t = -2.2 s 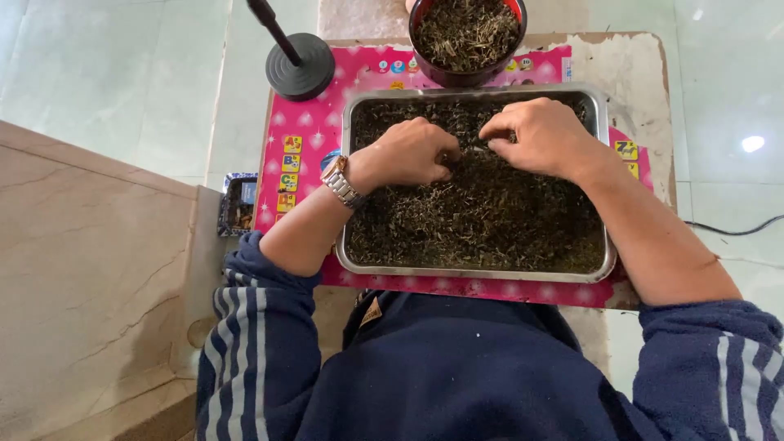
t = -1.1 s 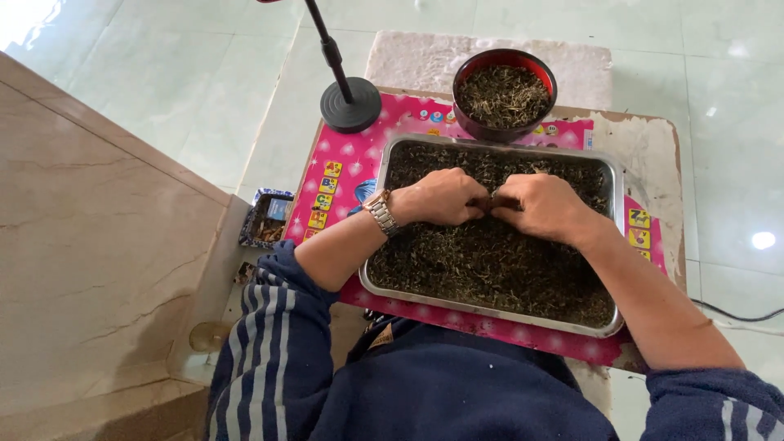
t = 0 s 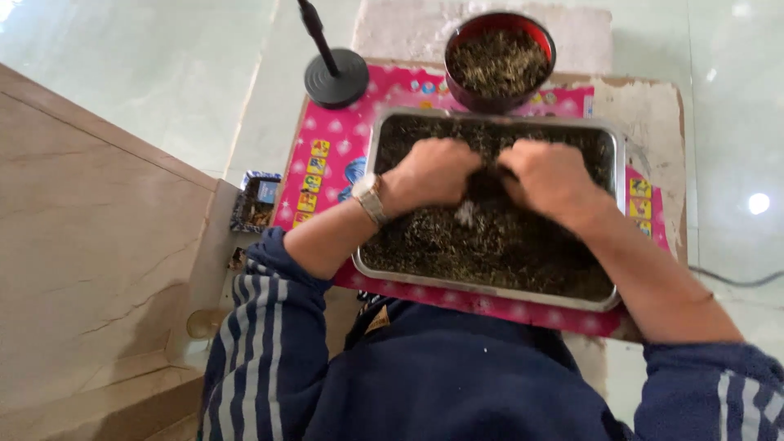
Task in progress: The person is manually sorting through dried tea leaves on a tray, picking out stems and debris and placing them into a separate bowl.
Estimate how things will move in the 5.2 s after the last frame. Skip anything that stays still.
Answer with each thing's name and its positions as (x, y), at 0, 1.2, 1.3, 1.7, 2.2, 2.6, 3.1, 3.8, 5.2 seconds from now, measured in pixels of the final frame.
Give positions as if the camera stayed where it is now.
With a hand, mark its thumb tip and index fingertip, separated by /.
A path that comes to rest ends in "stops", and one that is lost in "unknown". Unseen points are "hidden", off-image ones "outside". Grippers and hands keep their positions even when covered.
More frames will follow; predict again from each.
left hand: (459, 184)/(465, 173) (474, 154)/(478, 146) (472, 152)/(478, 143) (475, 162)/(476, 157) (467, 176)/(465, 177) (464, 180)/(473, 190) (449, 182)/(451, 190) (413, 169)/(425, 188) (472, 164)/(483, 170)
right hand: (502, 183)/(507, 168) (498, 166)/(497, 162) (501, 170)/(503, 165) (505, 159)/(516, 157) (482, 200)/(499, 203) (504, 183)/(505, 185) (512, 161)/(501, 161) (501, 195)/(497, 196) (517, 170)/(502, 146)

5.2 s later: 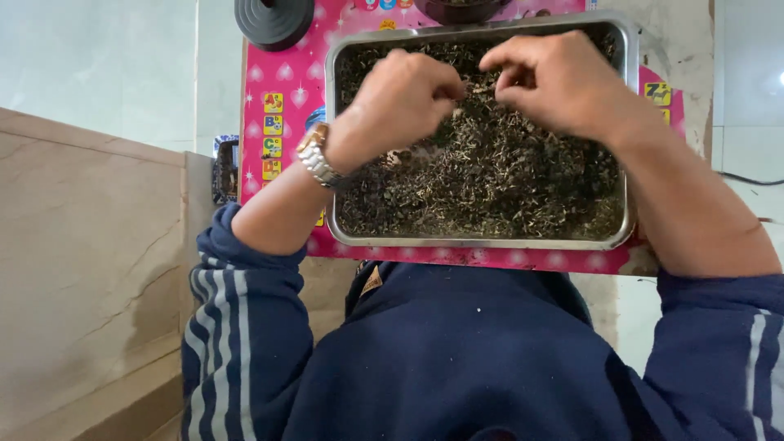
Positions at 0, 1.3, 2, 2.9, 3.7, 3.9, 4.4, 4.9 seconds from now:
left hand: (448, 97)/(463, 102) (443, 110)/(457, 104) (456, 115)/(461, 107) (452, 118)/(456, 115) (422, 74)/(427, 76) (409, 67)/(413, 66) (411, 77)/(411, 67) (437, 100)/(441, 93)
right hand: (503, 95)/(483, 66) (489, 106)/(479, 80) (500, 120)/(513, 112) outside (473, 92)/(466, 86) (448, 54)/(443, 44) (467, 67)/(464, 75) (486, 78)/(473, 87)

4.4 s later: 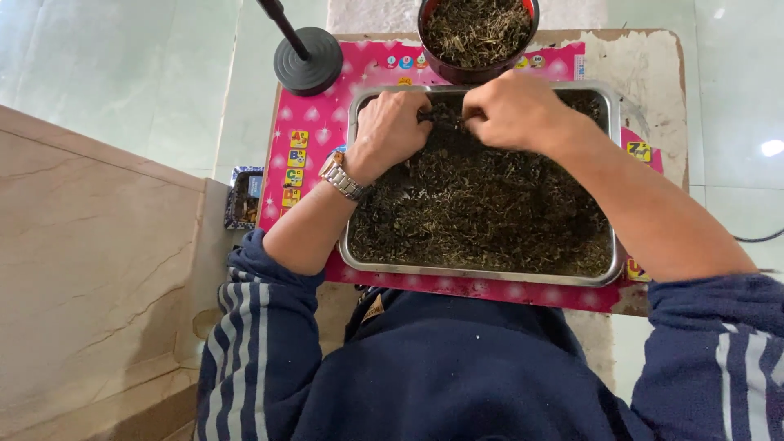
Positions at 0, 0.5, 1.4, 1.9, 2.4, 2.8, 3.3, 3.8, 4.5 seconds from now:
left hand: (424, 125)/(425, 117) (446, 145)/(449, 140) (442, 208)/(442, 142) (422, 164)/(435, 121) (440, 145)/(442, 156) (437, 143)/(437, 143) (438, 136)/(433, 137) (445, 45)/(450, 40) (463, 180)/(461, 140)
right hand: (473, 119)/(470, 126) (490, 129)/(479, 135) (496, 219)/(501, 137) (519, 154)/(499, 100) (483, 145)/(481, 140) (462, 110)/(457, 113) (467, 123)/(468, 135) (497, 80)/(495, 87) (469, 178)/(472, 132)

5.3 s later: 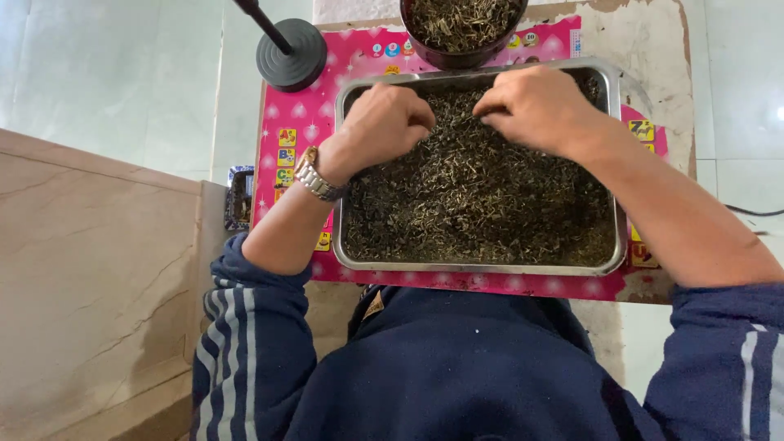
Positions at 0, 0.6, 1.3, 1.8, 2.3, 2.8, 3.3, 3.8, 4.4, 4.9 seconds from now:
left hand: (422, 124)/(433, 131) (451, 141)/(444, 141) (426, 31)/(433, 20) (434, 135)/(437, 122) (427, 130)/(429, 120) (442, 172)/(458, 164) (450, 140)/(452, 135) (450, 132)/(446, 121) (459, 134)/(466, 126) (458, 130)/(459, 121)
right hand: (484, 118)/(477, 114) (469, 164)/(488, 166) (490, 100)/(489, 101) (478, 125)/(468, 119) (491, 116)/(482, 114) (499, 142)/(506, 148) (482, 128)/(489, 134) (481, 4)/(473, 11) (474, 141)/(476, 133) (478, 135)/(480, 116)

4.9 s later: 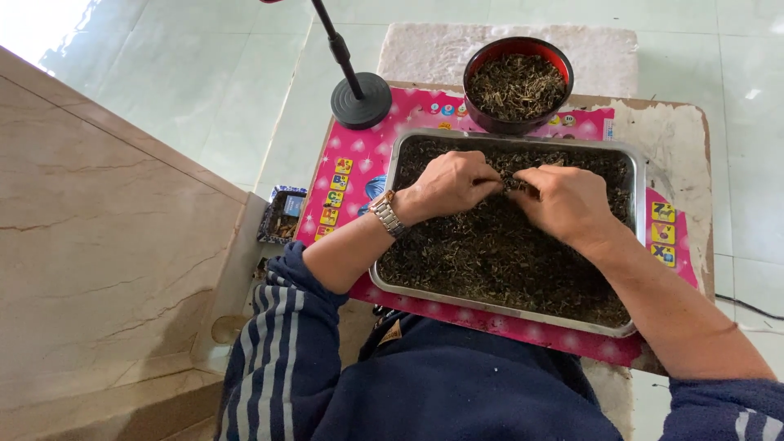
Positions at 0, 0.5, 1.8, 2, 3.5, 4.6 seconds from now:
left hand: (498, 186)/(499, 179) (493, 193)/(496, 190) (498, 171)/(500, 169) (505, 158)/(507, 157) (489, 192)/(486, 193) (519, 105)/(520, 118)
right hand: (515, 193)/(518, 178) (508, 200)/(513, 194) (499, 216)/(501, 198) (496, 219)/(497, 195) (501, 213)/(503, 200) (493, 223)/(493, 204)

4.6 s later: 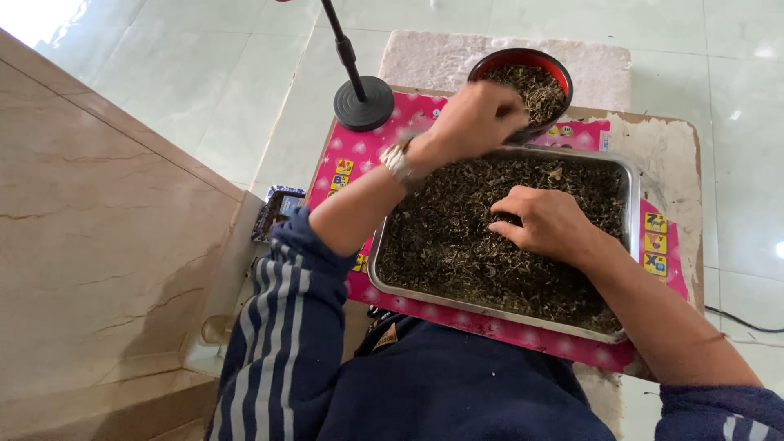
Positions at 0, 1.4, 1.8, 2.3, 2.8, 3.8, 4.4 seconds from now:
left hand: (520, 114)/(521, 126) (487, 200)/(481, 195) (486, 189)/(481, 190) (478, 215)/(484, 204) (488, 214)/(482, 209) (482, 219)/(479, 216) (482, 218)/(478, 215)

